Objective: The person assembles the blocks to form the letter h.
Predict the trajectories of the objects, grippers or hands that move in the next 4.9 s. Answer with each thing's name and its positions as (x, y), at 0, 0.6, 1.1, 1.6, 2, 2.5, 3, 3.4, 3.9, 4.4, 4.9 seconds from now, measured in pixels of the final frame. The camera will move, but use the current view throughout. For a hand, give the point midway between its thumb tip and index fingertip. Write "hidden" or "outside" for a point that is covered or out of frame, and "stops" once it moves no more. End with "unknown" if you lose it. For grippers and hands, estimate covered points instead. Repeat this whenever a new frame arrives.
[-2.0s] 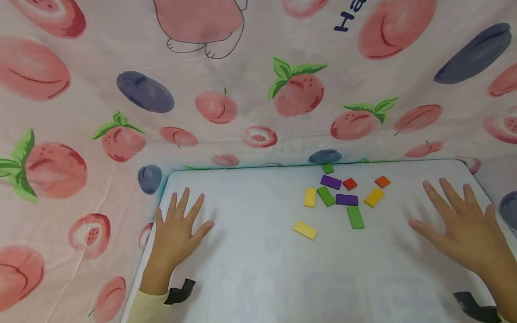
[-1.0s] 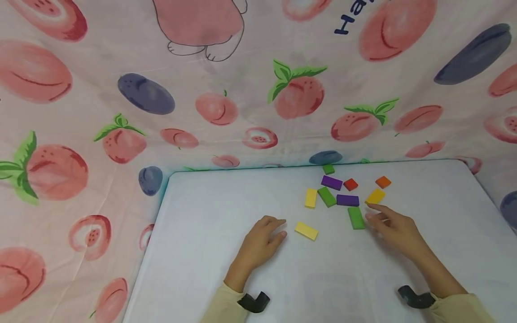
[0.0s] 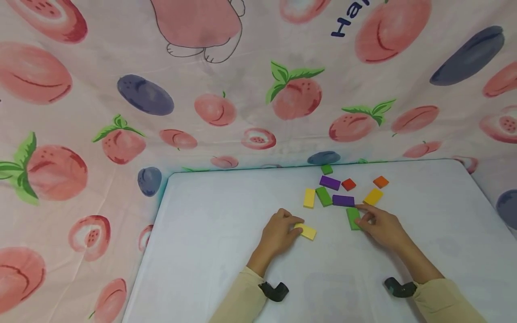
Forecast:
yellow rectangular block: (305, 231) (297, 236) (288, 239) (280, 239) stops
green rectangular block: (354, 219) (356, 224) (340, 221) (299, 212) (284, 209) (282, 212) (282, 213) (282, 217) stops
left hand: (303, 225) (298, 234) (289, 237) (282, 231) (282, 232) (282, 232) (282, 240) stops
right hand: (356, 214) (359, 220) (339, 215) (300, 207) (285, 205) (283, 207) (284, 210) (284, 214) stops

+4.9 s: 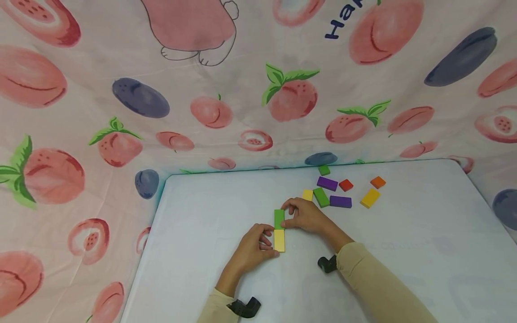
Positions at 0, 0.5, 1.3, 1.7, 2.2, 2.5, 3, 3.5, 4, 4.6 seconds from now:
left hand: (277, 242) (277, 242) (278, 243) (278, 243) (276, 233) (278, 226) (279, 227) (279, 229) (279, 232) (279, 234)
right hand: (283, 217) (283, 217) (282, 219) (282, 219) (282, 218) (284, 215) (309, 196) (310, 195) (309, 199) (308, 203)

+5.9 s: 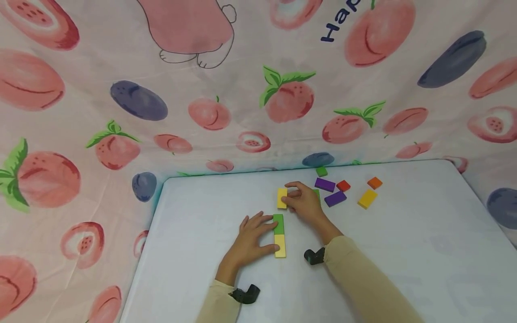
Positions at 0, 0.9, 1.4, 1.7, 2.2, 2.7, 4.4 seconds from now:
right hand: (285, 192) (280, 196) (281, 199) (280, 200) (281, 202) (281, 202) (319, 191)

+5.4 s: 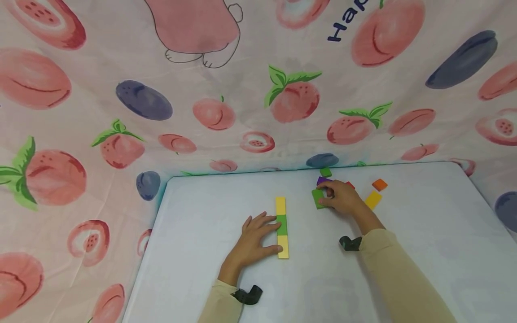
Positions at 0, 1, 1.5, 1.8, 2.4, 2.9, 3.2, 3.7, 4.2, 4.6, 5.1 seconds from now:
green rectangular block: (319, 198) (304, 193) (288, 185) (285, 186) (284, 187) (282, 187) stops
right hand: (319, 195) (304, 188) (289, 179) (286, 180) (287, 181) (287, 184) stops

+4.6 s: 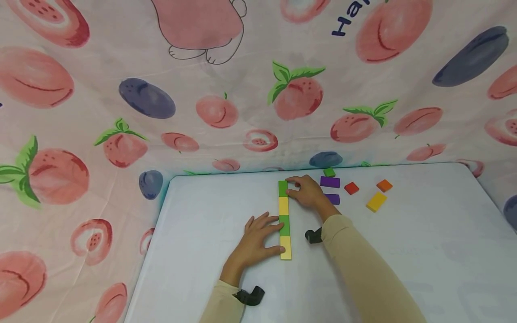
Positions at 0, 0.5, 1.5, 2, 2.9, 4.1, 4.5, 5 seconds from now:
purple rectangular block: (332, 199) (332, 199) (332, 199) (329, 197) (330, 211) (335, 242) stops
right hand: (288, 186) (288, 185) (330, 189) (329, 194) (327, 207) (334, 237) stops

